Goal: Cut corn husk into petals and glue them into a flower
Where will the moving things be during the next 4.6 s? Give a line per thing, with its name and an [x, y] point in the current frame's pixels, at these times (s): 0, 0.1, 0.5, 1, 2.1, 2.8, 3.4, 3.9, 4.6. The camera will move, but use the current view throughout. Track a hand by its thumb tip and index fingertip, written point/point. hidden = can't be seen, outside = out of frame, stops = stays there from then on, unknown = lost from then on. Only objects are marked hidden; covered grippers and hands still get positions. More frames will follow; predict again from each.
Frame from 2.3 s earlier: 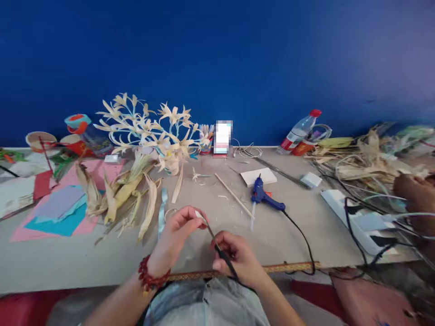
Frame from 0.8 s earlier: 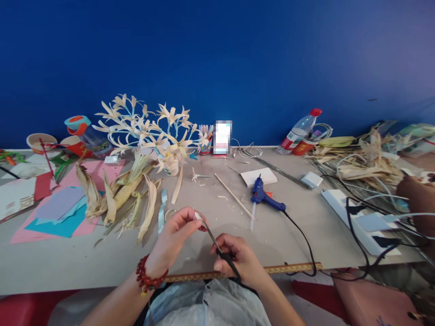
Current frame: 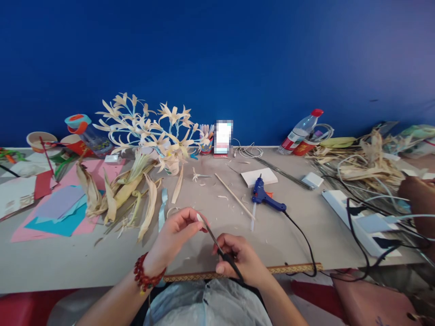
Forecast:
black-handled scissors: [220, 250] [219, 250] [218, 249] [219, 249] [221, 223] [211, 215] stops
small corn husk petal: [200, 219] [201, 220] [202, 222] [202, 223] [203, 225] [202, 220] [201, 222] [199, 220] [210, 223]
left hand: [204, 222]/[200, 227] [205, 223]/[200, 228] [208, 225]/[201, 230] [208, 226]/[203, 231] [206, 225]/[203, 229] [205, 222]/[202, 225] [199, 211]/[206, 215] [195, 208]/[208, 204] [200, 224]/[206, 225]
right hand: [216, 271]/[215, 257] [215, 270]/[216, 257] [214, 269]/[216, 256] [213, 269]/[217, 257] [219, 236]/[225, 224] [214, 229]/[205, 226] [213, 228]/[207, 222] [208, 223]/[202, 218] [214, 224]/[210, 220]

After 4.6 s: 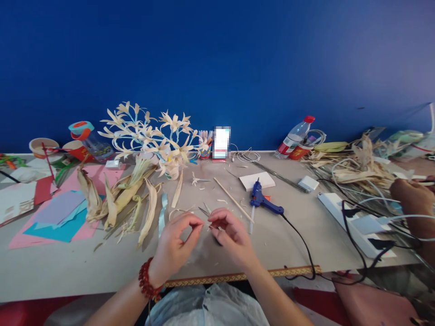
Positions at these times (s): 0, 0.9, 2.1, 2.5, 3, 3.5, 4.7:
left hand: [200, 227]/[206, 228] [209, 225]/[212, 232] [205, 223]/[209, 228] [207, 226]/[210, 231] [208, 225]/[211, 232] [206, 225]/[210, 231] [203, 228]/[205, 237]
right hand: [213, 227]/[209, 223] [216, 225]/[214, 230] [217, 227]/[216, 230] [216, 226]/[215, 230] [216, 227]/[214, 229] [216, 226]/[215, 226] [223, 224]/[220, 222]

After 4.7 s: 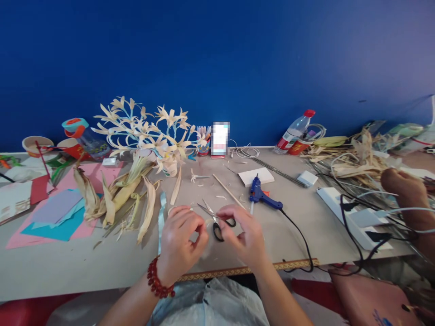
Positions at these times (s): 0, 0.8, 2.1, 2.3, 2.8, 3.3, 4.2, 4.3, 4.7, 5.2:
left hand: [202, 226]/[203, 235] [202, 225]/[204, 234] [198, 224]/[200, 232] [201, 224]/[203, 233] [201, 223]/[203, 233] [197, 223]/[199, 231] [205, 227]/[205, 235] [206, 226]/[204, 234] [205, 225]/[204, 237] [206, 227]/[212, 231]
right hand: [222, 220]/[218, 219] [217, 220]/[215, 227] [226, 217]/[224, 222] [216, 227]/[213, 222] [220, 222]/[218, 219] [230, 216]/[227, 217] [214, 219]/[216, 229] [216, 218]/[215, 226] [216, 231]/[212, 232] [214, 230]/[213, 232]

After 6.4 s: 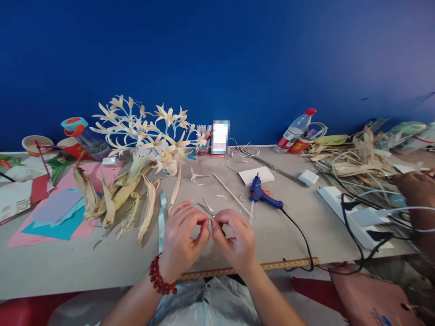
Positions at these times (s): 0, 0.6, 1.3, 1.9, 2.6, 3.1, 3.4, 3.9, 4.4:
small corn husk petal: [210, 223] [213, 221] [225, 217] [208, 221] [210, 171] stops
long thin corn husk strip: [178, 206] [178, 206] [178, 206] [178, 206] [178, 206] [178, 206] [178, 206] [179, 206] [192, 220]
left hand: [205, 221]/[210, 224] [196, 217]/[201, 220] [199, 220]/[203, 227] [195, 221]/[203, 221] [190, 221]/[197, 220] [184, 228]/[191, 228] [161, 215]/[165, 211] [168, 208]/[171, 204] [177, 210]/[183, 208]
right hand: [216, 223]/[214, 229] [221, 220]/[220, 228] [231, 218]/[228, 221] [218, 218]/[214, 219] [213, 171]/[209, 170] [214, 167]/[211, 166] [221, 192]/[217, 193] [202, 207]/[195, 199] [203, 206]/[198, 212]

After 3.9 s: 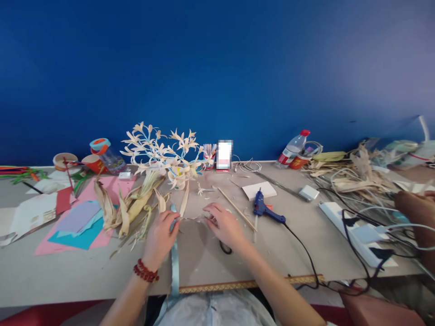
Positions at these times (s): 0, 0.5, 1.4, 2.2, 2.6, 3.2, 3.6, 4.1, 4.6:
black-handled scissors: [220, 234] [220, 234] [220, 234] [222, 230] [229, 229] [217, 241] [219, 242] [219, 241] [223, 243]
long thin corn husk strip: [188, 219] [201, 232] [212, 230] [199, 219] [200, 218] [202, 216] [202, 214] [202, 213] [207, 214]
left hand: [178, 221]/[181, 216] [187, 222]/[193, 221] [206, 235]/[202, 238] [199, 218]/[196, 222] [199, 216]/[197, 218] [201, 215]/[200, 217] [204, 216]/[203, 218] [204, 214]/[202, 218] [208, 215]/[208, 222]
right hand: [209, 220]/[203, 213] [211, 219]/[206, 225] [217, 225]/[217, 233] [230, 243]/[232, 236] [232, 238]/[234, 239] [224, 256]/[220, 255] [221, 254]/[222, 257] [219, 253]/[225, 257] [225, 253]/[228, 257]

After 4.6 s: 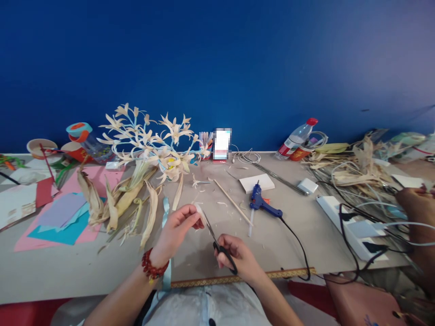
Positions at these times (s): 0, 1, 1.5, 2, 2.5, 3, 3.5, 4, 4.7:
black-handled scissors: [217, 244] [213, 240] [214, 241] [214, 242] [214, 243] [217, 227] [218, 217] [230, 221] [215, 241]
long thin corn husk strip: [200, 212] [203, 214] [204, 214] [203, 213] [201, 221] [199, 232] [207, 231] [207, 225] [200, 218]
left hand: [201, 213]/[202, 220] [206, 218]/[203, 226] [204, 217]/[202, 226] [204, 217]/[202, 227] [201, 219]/[199, 229] [201, 224]/[199, 231] [205, 232]/[211, 219] [208, 224]/[206, 229] [203, 220]/[201, 225]
right hand: [218, 254]/[222, 255] [214, 254]/[217, 254] [210, 252]/[218, 253] [208, 252]/[219, 253] [209, 255]/[221, 255] [211, 246]/[218, 239] [209, 237]/[216, 226] [215, 226]/[220, 221] [215, 257]/[219, 251]

